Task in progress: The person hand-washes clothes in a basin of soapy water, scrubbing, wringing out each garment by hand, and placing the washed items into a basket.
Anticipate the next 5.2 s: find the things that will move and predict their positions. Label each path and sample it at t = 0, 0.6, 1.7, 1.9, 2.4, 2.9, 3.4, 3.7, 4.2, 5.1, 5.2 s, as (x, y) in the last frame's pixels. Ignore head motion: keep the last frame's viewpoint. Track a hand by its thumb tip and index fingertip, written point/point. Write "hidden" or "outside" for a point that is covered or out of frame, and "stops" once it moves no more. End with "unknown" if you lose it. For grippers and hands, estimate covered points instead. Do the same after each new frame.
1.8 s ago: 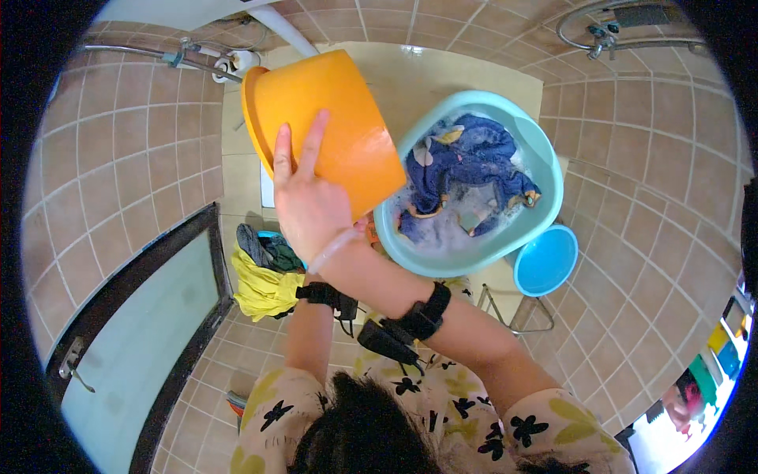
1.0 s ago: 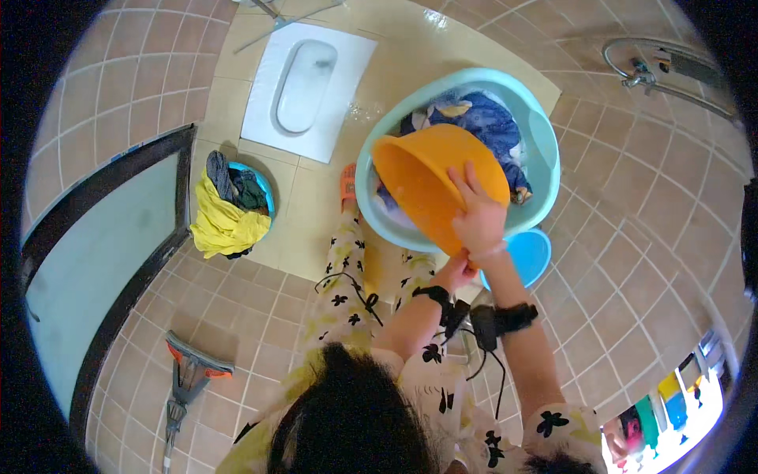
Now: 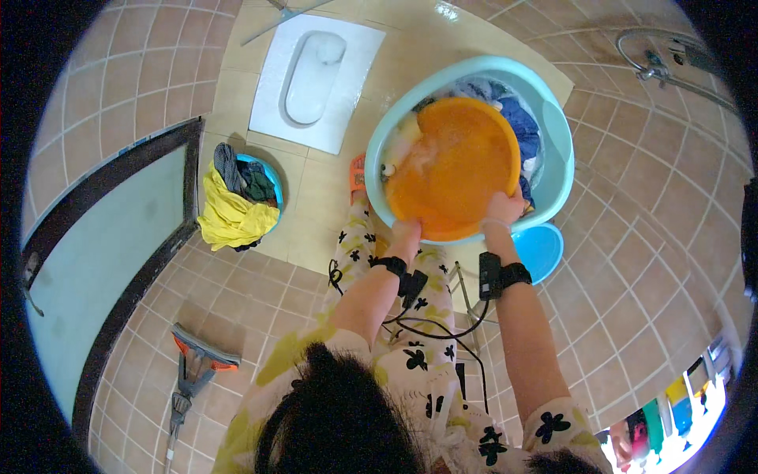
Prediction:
orange plastic basin: (452, 169) (471, 170) (482, 151) (474, 164) (468, 171) (442, 173) (449, 164) (461, 160) (475, 155) (360, 90) (335, 73)
left hand: (420, 219)/(418, 217) (444, 185)/(430, 165) (443, 129)/(430, 111) (420, 179)/(407, 168) (478, 219)/(487, 219) (462, 223)/(468, 218) (417, 212)/(418, 209) (405, 172)/(404, 174) (425, 145)/(416, 141) (343, 191)/(346, 176) (333, 175)/(337, 160)
right hand: (499, 188)/(509, 172) (477, 233)/(481, 224) (474, 214)/(473, 208) (498, 224)/(499, 218) (534, 191)/(530, 166) (485, 177)/(486, 147) (497, 185)/(501, 186) (494, 197)/(494, 200) (473, 219)/(477, 213) (306, 97)/(342, 55) (244, 98)/(267, 41)

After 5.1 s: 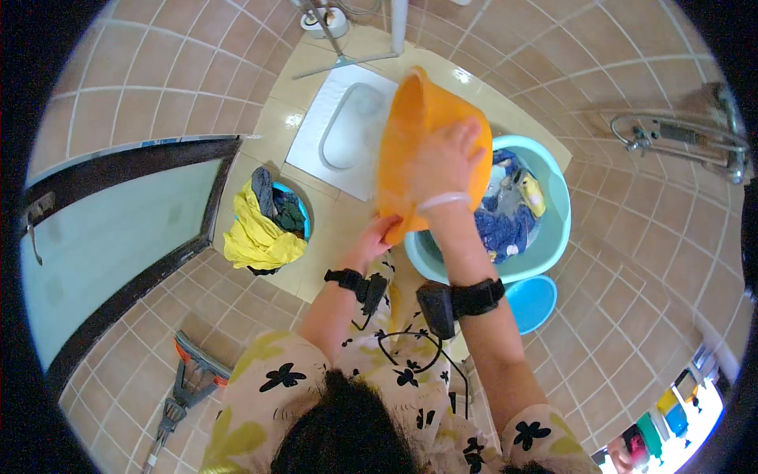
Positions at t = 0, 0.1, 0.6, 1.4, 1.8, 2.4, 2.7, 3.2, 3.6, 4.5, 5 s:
orange plastic basin: (434, 152) (424, 136) (395, 148) (467, 222) (464, 208) (491, 233) (494, 214) (494, 216) (485, 221) (416, 120) (499, 246)
left hand: (393, 231)/(396, 219) (389, 216)/(392, 204) (393, 221)/(396, 210) (442, 275)/(442, 270) (431, 260)/(431, 251) (488, 219)/(486, 203) (531, 200)/(535, 188) (511, 190)/(515, 177) (455, 209)/(454, 196) (382, 187)/(390, 180) (472, 246)/(468, 228)
right hand: (413, 149)/(443, 126) (372, 135)/(402, 99) (349, 166)/(353, 113) (506, 223)/(512, 203) (508, 204)/(510, 193) (490, 285)/(493, 277) (468, 270)/(470, 263) (453, 256)/(455, 251) (497, 276)/(496, 272) (400, 144)/(412, 100) (513, 313)/(515, 306)

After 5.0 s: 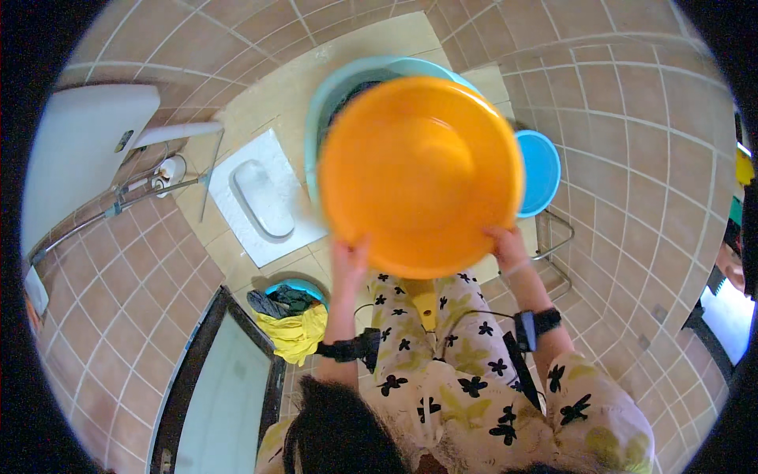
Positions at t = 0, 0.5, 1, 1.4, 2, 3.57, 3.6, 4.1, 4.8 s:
orange plastic basin: (420, 178) (545, 185) (532, 169) stops
blue and grey cartoon-print cloth: (360, 127) (360, 127) (421, 126) (394, 153) (403, 178) (380, 127) (372, 132) (387, 122) (383, 136)
left hand: (368, 234)/(355, 218) (415, 238)/(404, 230) (376, 138)/(384, 107) (358, 182)/(353, 157) (378, 214)/(363, 210) (391, 189)/(381, 183) (387, 189)/(378, 186) (352, 184)/(364, 200) (396, 189)/(392, 186)
right hand: (487, 228)/(487, 216) (541, 228)/(528, 233) (418, 142)/(411, 106) (417, 176)/(416, 144) (417, 205)/(423, 205) (380, 170)/(394, 144) (377, 171)/(390, 147) (407, 198)/(407, 191) (412, 170)/(417, 173)

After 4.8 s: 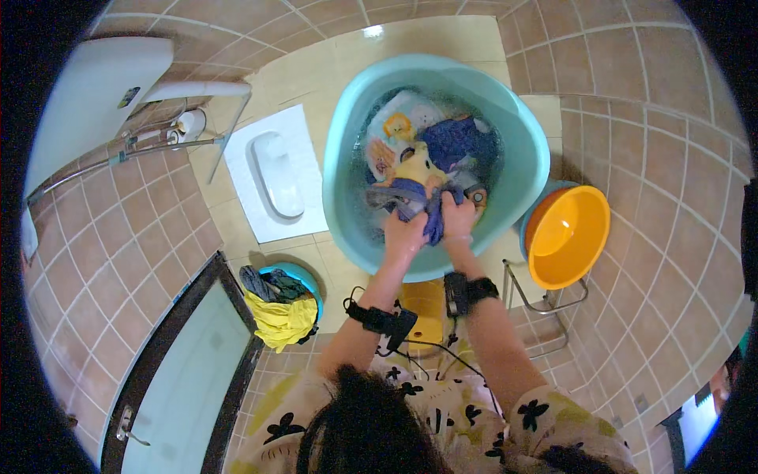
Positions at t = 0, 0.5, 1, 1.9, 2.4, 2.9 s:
blue and grey cartoon-print cloth: (424, 166) (417, 180) (428, 168) (474, 185) (475, 164) (436, 167)
left hand: (421, 215)/(416, 209) (411, 257)/(423, 238) (382, 207)/(367, 187) (416, 165)/(378, 139) (417, 149)/(408, 149) (462, 209)/(452, 175)
right hand: (443, 195)/(447, 198) (442, 238)/(438, 203) (497, 177)/(508, 152) (586, 283)/(587, 264) (580, 219)/(587, 190) (468, 202)/(482, 168)

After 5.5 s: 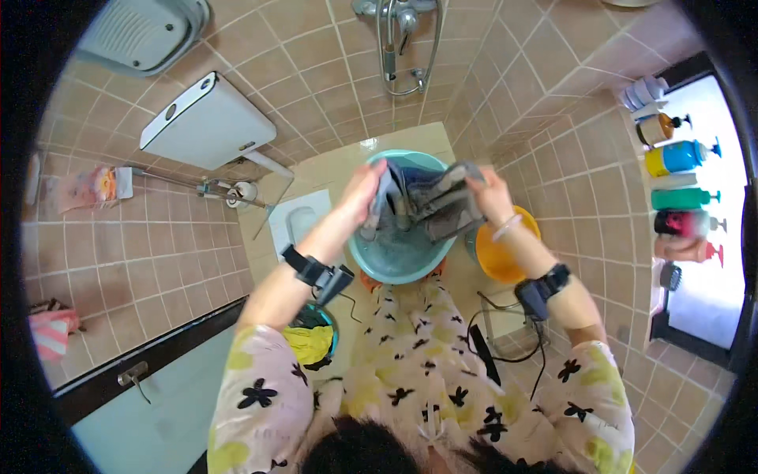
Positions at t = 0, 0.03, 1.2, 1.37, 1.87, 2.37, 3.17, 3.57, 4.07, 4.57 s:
blue and grey cartoon-print cloth: (420, 201) (424, 198) (413, 214) (405, 210) (408, 221) (450, 233) (402, 213) (413, 221) (399, 183) (425, 208)
left hand: (383, 160)/(391, 168) (379, 169)/(386, 176) (384, 212)/(384, 215) (367, 207)/(371, 209) (334, 82)/(347, 96) unknown
right hand: (467, 178)/(468, 169) (460, 183)/(460, 175) (441, 213)/(441, 212) (460, 206)/(459, 204) (658, 150)/(645, 129) unknown

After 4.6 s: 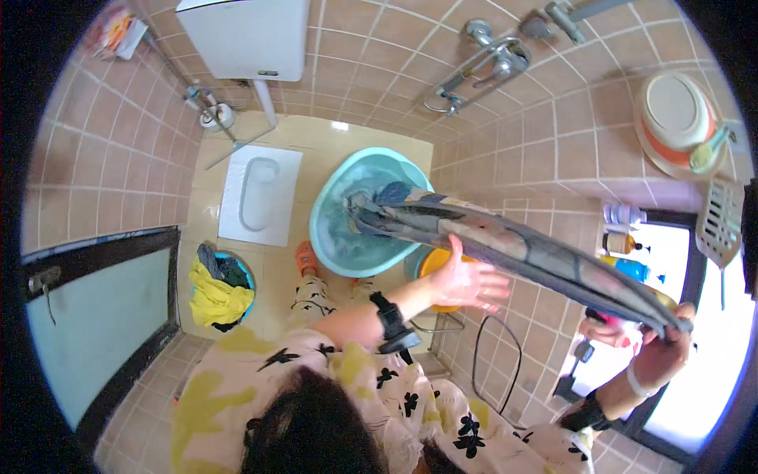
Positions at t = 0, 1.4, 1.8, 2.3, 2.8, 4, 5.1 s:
blue and grey cartoon-print cloth: (480, 235) (403, 239) (394, 236) (410, 230) (409, 231) (397, 233) (417, 227)
left hand: (457, 235)/(500, 267) (398, 252)/(407, 254) (391, 246)/(397, 247) (390, 234)/(400, 236) (397, 253)/(396, 260) (364, 271)/(362, 272) (398, 220)/(397, 229)
right hand: (675, 319)/(672, 315) (413, 268)/(399, 272) (427, 267)/(399, 267) (416, 253)/(430, 241) (394, 292)/(391, 279) (362, 296)/(364, 285) (398, 238)/(410, 232)

